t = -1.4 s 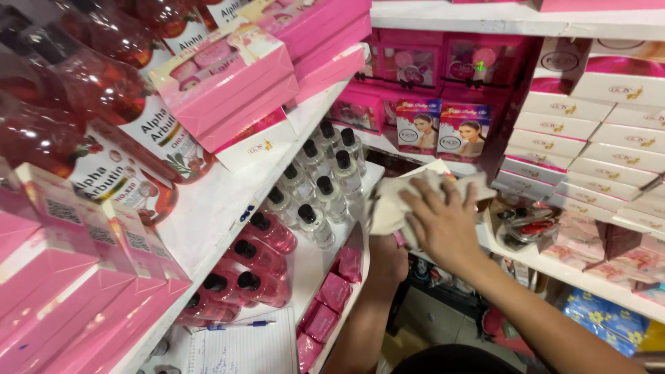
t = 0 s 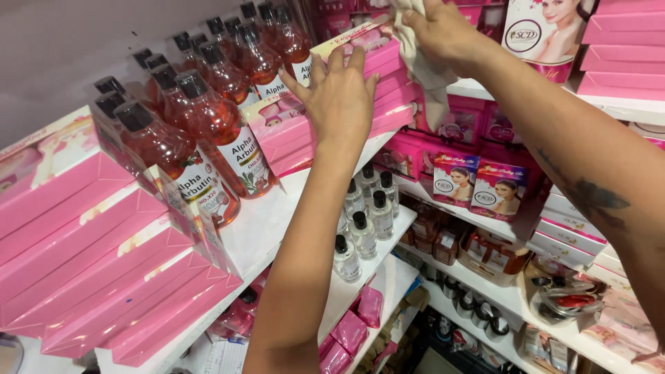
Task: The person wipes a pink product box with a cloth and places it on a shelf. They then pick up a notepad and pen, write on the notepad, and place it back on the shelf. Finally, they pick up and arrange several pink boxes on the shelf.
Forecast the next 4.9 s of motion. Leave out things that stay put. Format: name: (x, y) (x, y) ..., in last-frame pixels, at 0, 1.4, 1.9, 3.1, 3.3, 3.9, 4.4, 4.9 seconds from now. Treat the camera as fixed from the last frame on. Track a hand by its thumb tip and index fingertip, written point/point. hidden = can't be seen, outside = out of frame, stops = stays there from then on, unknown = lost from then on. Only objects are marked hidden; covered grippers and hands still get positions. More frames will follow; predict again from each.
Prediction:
beige cloth: (424, 60) (255, 343) (225, 368) hidden hidden hidden (252, 350) (252, 350)
left hand: (376, 79)/(357, 48) (255, 353)/(248, 348) (305, 333)/(249, 336) (516, 269)/(513, 238) (529, 271)/(528, 241) (465, 237)/(458, 205) (421, 273)/(409, 244) (407, 309)/(397, 281)
right hand: (411, 10)/(408, 12) (287, 371)/(266, 337) (362, 316)/(355, 279) outside outside (591, 231)/(653, 205) (444, 260)/(447, 237) (435, 273)/(437, 256)

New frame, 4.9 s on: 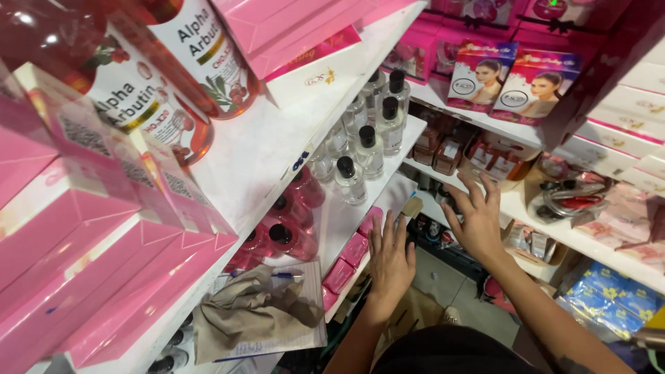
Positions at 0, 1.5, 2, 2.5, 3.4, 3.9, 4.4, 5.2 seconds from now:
beige cloth: (255, 312) outside outside outside (290, 365) (230, 301) (256, 309) (256, 309)
spiral notepad: (272, 317) (270, 318) (255, 332) (254, 332) (348, 306) (404, 266) (417, 253) (456, 196)
blue and clear pen: (281, 275) hidden (258, 327) (272, 323) (424, 278) (484, 249) (517, 243) (377, 46)
left hand: (411, 245)/(400, 217) outside outside (245, 353)/(255, 349) (230, 325)/(235, 314) (280, 287)/(259, 283) (368, 244)/(373, 224) (386, 182)/(389, 158)
right hand: (443, 206)/(447, 187) (274, 287)/(277, 276) (247, 311)/(236, 298) (259, 314)/(253, 301) (368, 281)/(361, 257) (429, 241)/(425, 218) (457, 227)/(456, 206) (356, 39)/(332, 1)

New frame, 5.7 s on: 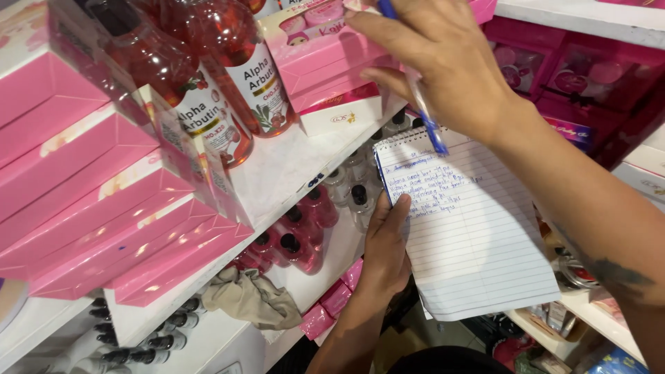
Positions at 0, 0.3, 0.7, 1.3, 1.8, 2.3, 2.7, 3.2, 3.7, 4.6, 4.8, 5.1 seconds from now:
spiral notepad: (462, 224) (481, 216) (543, 221) (645, 207) outside outside outside outside outside outside outside outside
blue and clear pen: (414, 81) (574, 148) outside outside outside outside outside outside outside outside outside outside
left hand: (405, 199)/(413, 179) (424, 197)/(432, 177) (483, 224)/(474, 182) (554, 198)/(578, 167) outside outside outside outside outside outside outside outside
right hand: (378, 79)/(367, 25) (519, 119)/(548, 80) (597, 187)/(602, 177) outside outside outside outside outside outside outside outside outside

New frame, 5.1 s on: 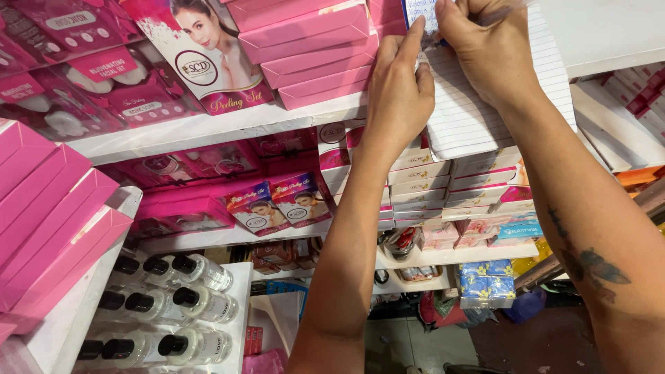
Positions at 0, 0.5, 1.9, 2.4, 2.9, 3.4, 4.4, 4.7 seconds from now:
blue and clear pen: (484, 19) (484, 18) (484, 13) (487, 13) (492, 7) stops
right hand: (438, 6)/(449, 41) (441, 8)/(449, 42) (450, 3)/(455, 39) (448, 10)/(461, 45) outside/(462, 31) (451, 1)/(464, 33) (460, 4)/(464, 31) (459, 1)/(465, 31)

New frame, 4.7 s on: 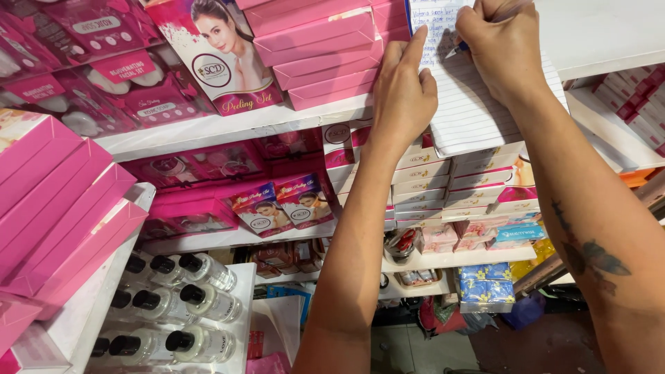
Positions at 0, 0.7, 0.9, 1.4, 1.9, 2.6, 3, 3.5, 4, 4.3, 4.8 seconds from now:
spiral notepad: (490, 62) (490, 61) (489, 61) (489, 62) (489, 61) (489, 56) (475, 57) (472, 59) stops
blue and clear pen: (492, 21) (494, 18) (493, 20) (497, 16) (495, 17) (498, 15) (504, 14) (509, 11) (512, 10) (508, 11) (518, 7)
right hand: (461, 15)/(467, 42) (467, 14)/(471, 40) (467, 15)/(473, 37) (472, 14)/(473, 36) (475, 10)/(474, 34) (470, 20)/(479, 42) (475, 14)/(484, 36) (477, 14)/(486, 37) (480, 13)/(489, 38) (475, 18)/(481, 41) (483, 16)/(491, 38)

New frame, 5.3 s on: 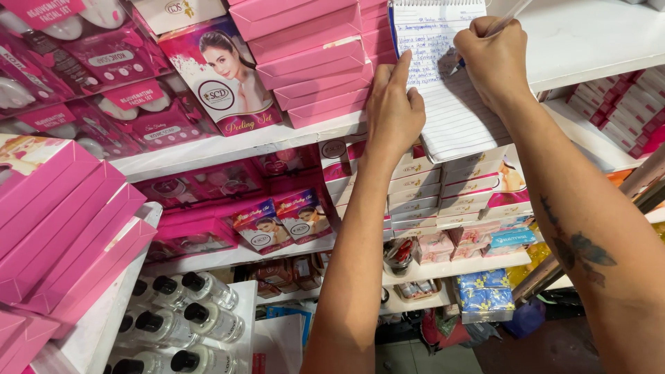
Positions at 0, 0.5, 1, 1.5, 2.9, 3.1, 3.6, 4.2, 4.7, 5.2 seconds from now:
blue and clear pen: (495, 29) (495, 28) (490, 34) (507, 28) (506, 25) (505, 25) (505, 26) (510, 24) (512, 25) (550, 15)
right hand: (464, 37)/(470, 59) (467, 36)/(471, 58) (458, 42)/(465, 63) (466, 36)/(475, 57) (472, 36)/(472, 53) (473, 34)/(473, 52) (470, 36)/(472, 54) (476, 34)/(478, 51) (484, 27)/(486, 45) outside/(518, 0)

